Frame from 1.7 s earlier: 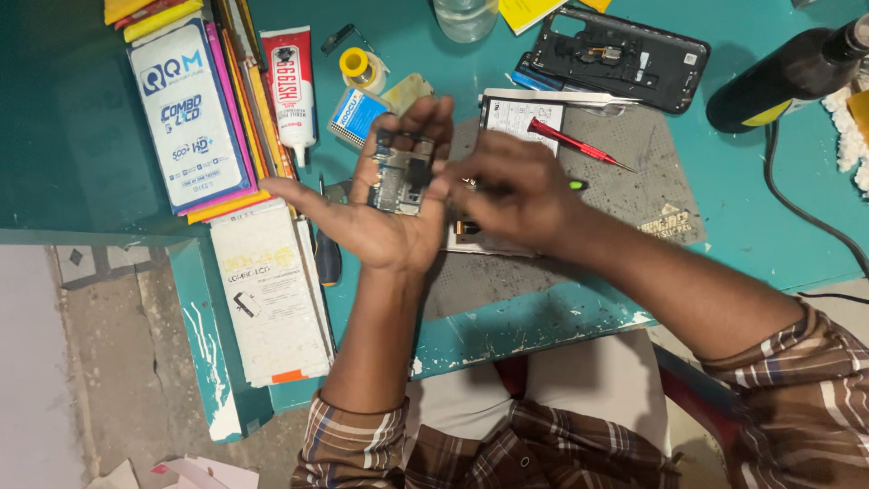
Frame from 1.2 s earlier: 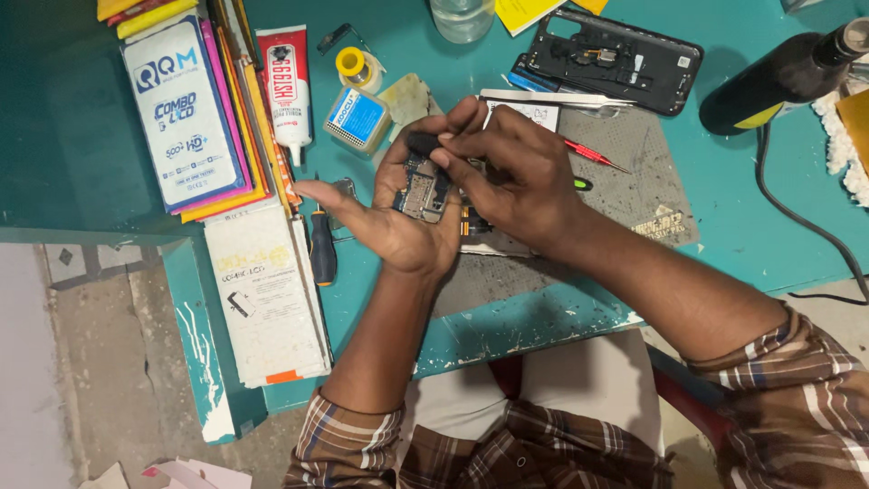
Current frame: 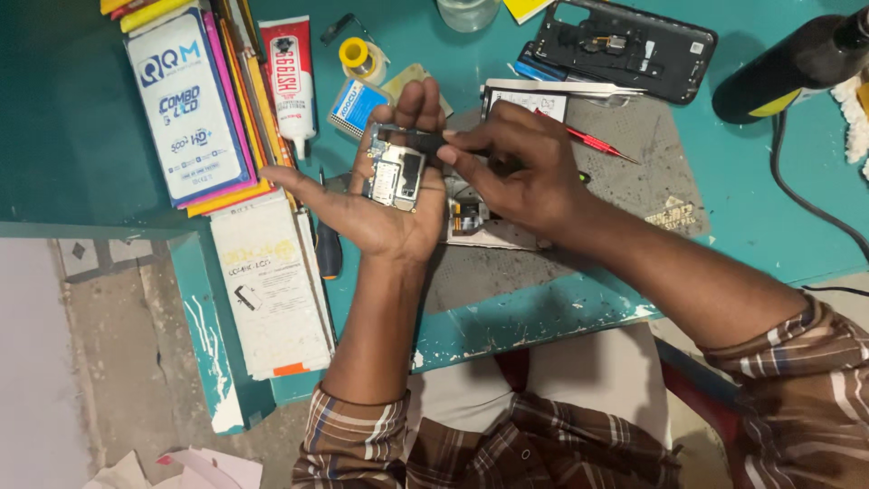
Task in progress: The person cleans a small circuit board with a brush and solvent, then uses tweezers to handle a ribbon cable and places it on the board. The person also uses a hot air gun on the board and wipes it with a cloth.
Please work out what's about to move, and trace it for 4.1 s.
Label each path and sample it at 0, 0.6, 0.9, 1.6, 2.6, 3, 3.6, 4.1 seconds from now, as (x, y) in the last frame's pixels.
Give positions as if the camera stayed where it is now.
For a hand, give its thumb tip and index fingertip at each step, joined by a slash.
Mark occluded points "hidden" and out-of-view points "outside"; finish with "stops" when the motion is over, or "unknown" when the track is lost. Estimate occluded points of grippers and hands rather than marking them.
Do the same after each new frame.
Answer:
small phone circuit board: (396, 170) (392, 170) (400, 169) (415, 164) (420, 184) (386, 172) (410, 172) (391, 170)
green-handled brush with black bristles: (500, 159) (490, 186) (487, 198) (473, 200) (492, 169) (494, 168) (508, 159) (496, 172)
left hand: (260, 176)/(385, 114) (256, 189)/(379, 123) (265, 188)/(395, 120) (285, 195)/(425, 137) (296, 197)/(438, 138) (250, 188)/(376, 120) (288, 184)/(416, 109) (270, 197)/(394, 107)
right hand: (448, 182)/(453, 168) (440, 199)/(442, 180) (435, 213)/(439, 193) (417, 211)/(421, 189) (430, 178)/(437, 155) (444, 171)/(450, 153) (450, 156)/(458, 135) (434, 177)/(441, 157)

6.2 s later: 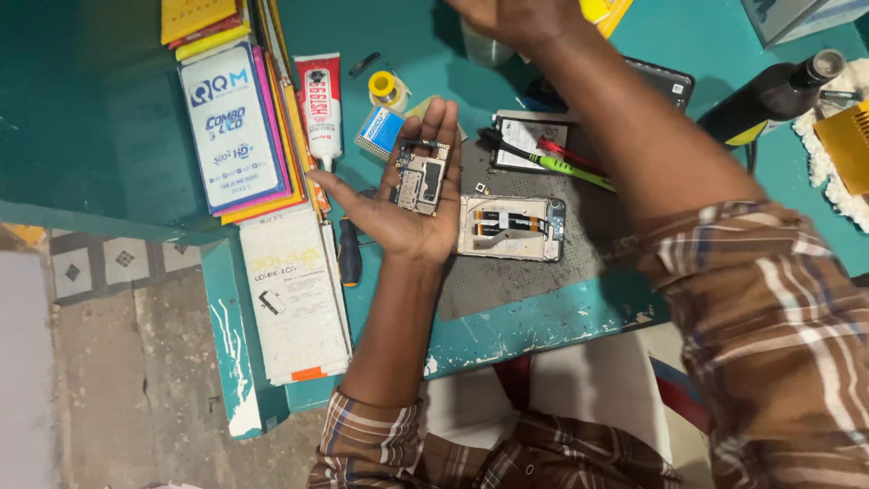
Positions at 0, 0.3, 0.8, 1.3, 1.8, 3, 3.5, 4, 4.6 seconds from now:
small phone circuit board: (420, 178) (442, 173) (454, 172) (451, 171) (450, 171) (463, 171) (456, 169) (448, 172) (439, 170)
green-handled brush with black bristles: (546, 160) (546, 160) (546, 160) (546, 160) (546, 160) (546, 160) (546, 160) (546, 160) (528, 110)
clear spray bottle: hidden (578, 60) (589, 187) (587, 200) (583, 201) (570, 185) (524, 99) outside outside
left hand: (301, 176)/(416, 123) (325, 173)/(444, 115) (343, 160)/(465, 118) (345, 163)/(461, 117) (344, 160)/(462, 118) (364, 155)/(449, 123) (357, 154)/(461, 118) (346, 160)/(453, 118) (342, 162)/(441, 118)

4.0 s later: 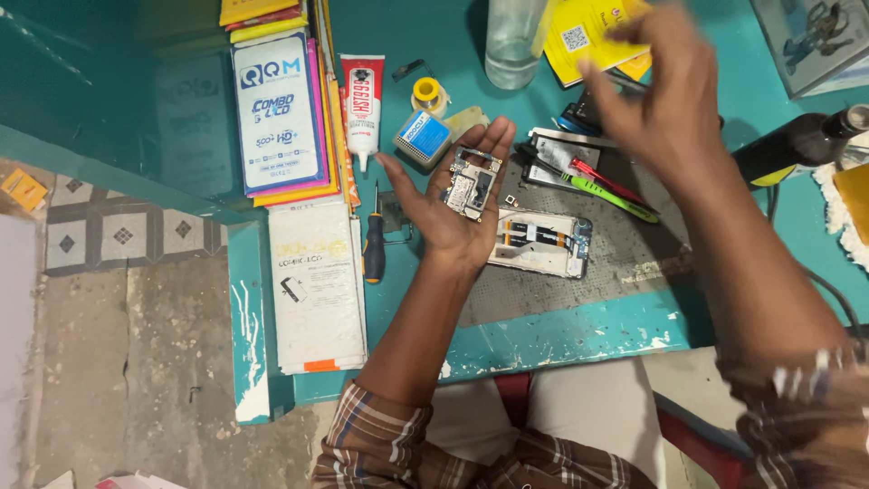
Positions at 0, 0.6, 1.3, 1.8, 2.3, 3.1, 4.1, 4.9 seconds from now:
small phone circuit board: (471, 183) (460, 180) (464, 185) (454, 187) (452, 186) (453, 184) (442, 183) (451, 182)
green-handled brush with black bristles: (587, 183) (564, 130) (516, 216) (525, 177) (520, 202) (523, 181) (508, 195) (515, 201)
left hand: (373, 159)/(481, 132) (367, 161)/(468, 130) (371, 171)/(463, 145) (359, 170)/(454, 141) (359, 172)/(453, 143) (361, 163)/(453, 138) (355, 165)/(442, 141) (359, 162)/(450, 141)
right hand: (582, 56)/(602, 39) (570, 153)/(552, 116) (518, 223)/(473, 198) (524, 205)/(491, 162) (523, 216)/(483, 182) (518, 204)/(483, 166) (503, 213)/(468, 177) (509, 218)/(475, 186)

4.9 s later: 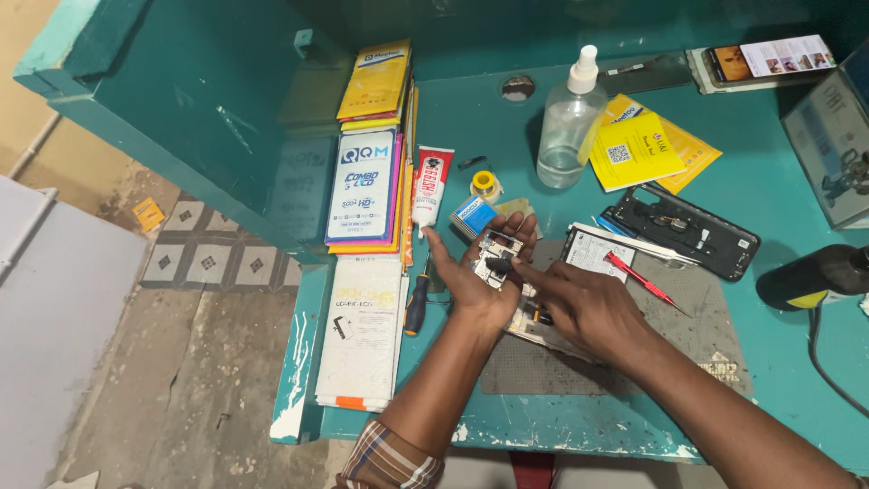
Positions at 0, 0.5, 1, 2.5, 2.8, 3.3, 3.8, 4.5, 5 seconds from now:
small phone circuit board: (496, 259) (496, 261) (494, 262) (500, 271) (506, 281) (504, 282) (502, 273) (476, 263) (482, 258)
green-handled brush with black bristles: (554, 287) (555, 284) (550, 286) (576, 279) (567, 287) (566, 288) (562, 290) (547, 306) (566, 285)
left hand: (417, 230)/(500, 224) (418, 235)/(502, 226) (415, 232)/(499, 226) (416, 237)/(520, 234) (428, 246)/(531, 242) (433, 250)/(530, 243) (424, 244)/(523, 238) (380, 240)/(474, 231) (393, 237)/(481, 225)
right hand: (547, 302)/(518, 266) (553, 298)/(523, 261) (552, 302)/(515, 265) (539, 302)/(517, 255) (538, 299)/(518, 257) (535, 300)/(515, 256) (534, 304)/(510, 262) (522, 327)/(494, 295) (538, 301)/(513, 263)

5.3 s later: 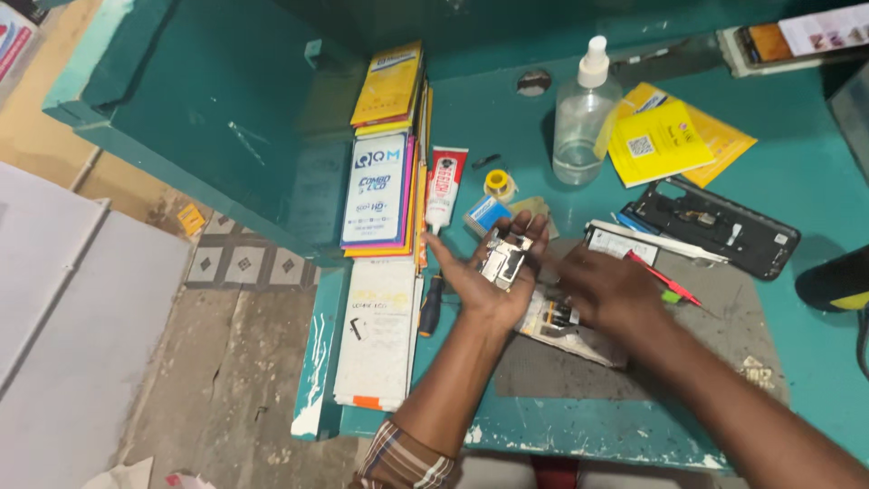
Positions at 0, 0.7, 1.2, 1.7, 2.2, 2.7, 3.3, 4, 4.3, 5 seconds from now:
small phone circuit board: (504, 259) (535, 268) (536, 271) (521, 262) (535, 271) (522, 266) (520, 265) (541, 275) (526, 268) (498, 259)
left hand: (419, 236)/(509, 224) (461, 233)/(560, 230) (457, 235)/(558, 226) (438, 238)/(538, 217) (455, 231)/(550, 224) (445, 233)/(539, 222) (444, 238)/(539, 225) (466, 234)/(555, 229) (448, 232)/(542, 225) (407, 238)/(505, 216)
right hand: (566, 299)/(539, 261) (575, 272)/(554, 232) (575, 276)/(551, 235) (574, 278)/(547, 239) (571, 280)/(547, 239) (571, 281)/(548, 240) (571, 281)/(548, 242) (575, 276)/(549, 238) (574, 276)/(551, 240) (558, 299)/(533, 261)

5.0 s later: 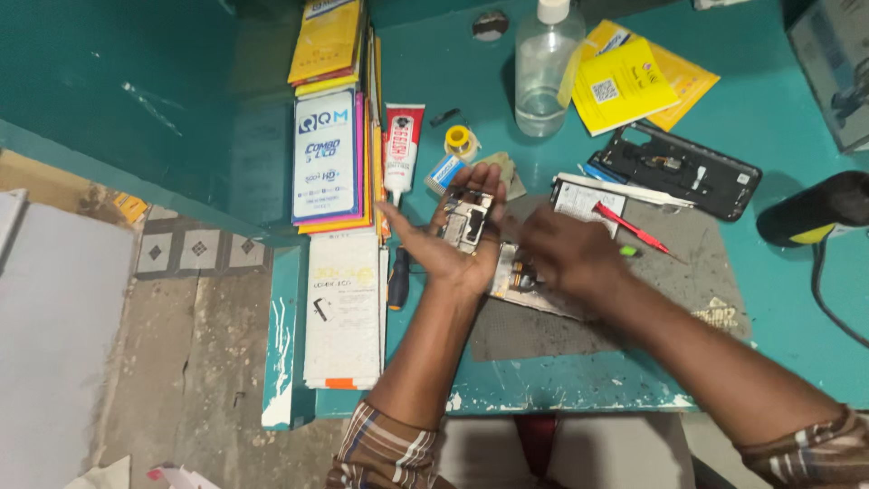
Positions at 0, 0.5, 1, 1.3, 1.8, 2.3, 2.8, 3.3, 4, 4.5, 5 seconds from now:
small phone circuit board: (466, 221) (471, 222) (474, 224) (474, 223) (493, 236) (502, 238) (493, 233) (484, 232) (457, 217) (459, 221) (481, 226)
green-handled brush with black bristles: (565, 239) (562, 233) (558, 231) (552, 245) (550, 234) (555, 231) (544, 230) (536, 246) (540, 262) (539, 256) (555, 240)
left hand: (369, 207)/(469, 175) (373, 206)/(476, 174) (376, 203)/(482, 179) (374, 205)/(480, 180) (409, 205)/(515, 191) (430, 208)/(527, 193) (416, 209)/(514, 189) (390, 211)/(495, 189) (347, 211)/(453, 184) (358, 210)/(449, 192) (380, 202)/(481, 187)
right hand: (529, 256)/(502, 220) (537, 232)/(519, 200) (525, 257)/(495, 223) (520, 268)/(488, 233) (525, 242)/(504, 207) (535, 242)/(514, 206) (523, 240)/(505, 208) (509, 252)/(493, 226) (504, 267)/(486, 245) (516, 265)/(487, 238) (528, 255)/(501, 223)

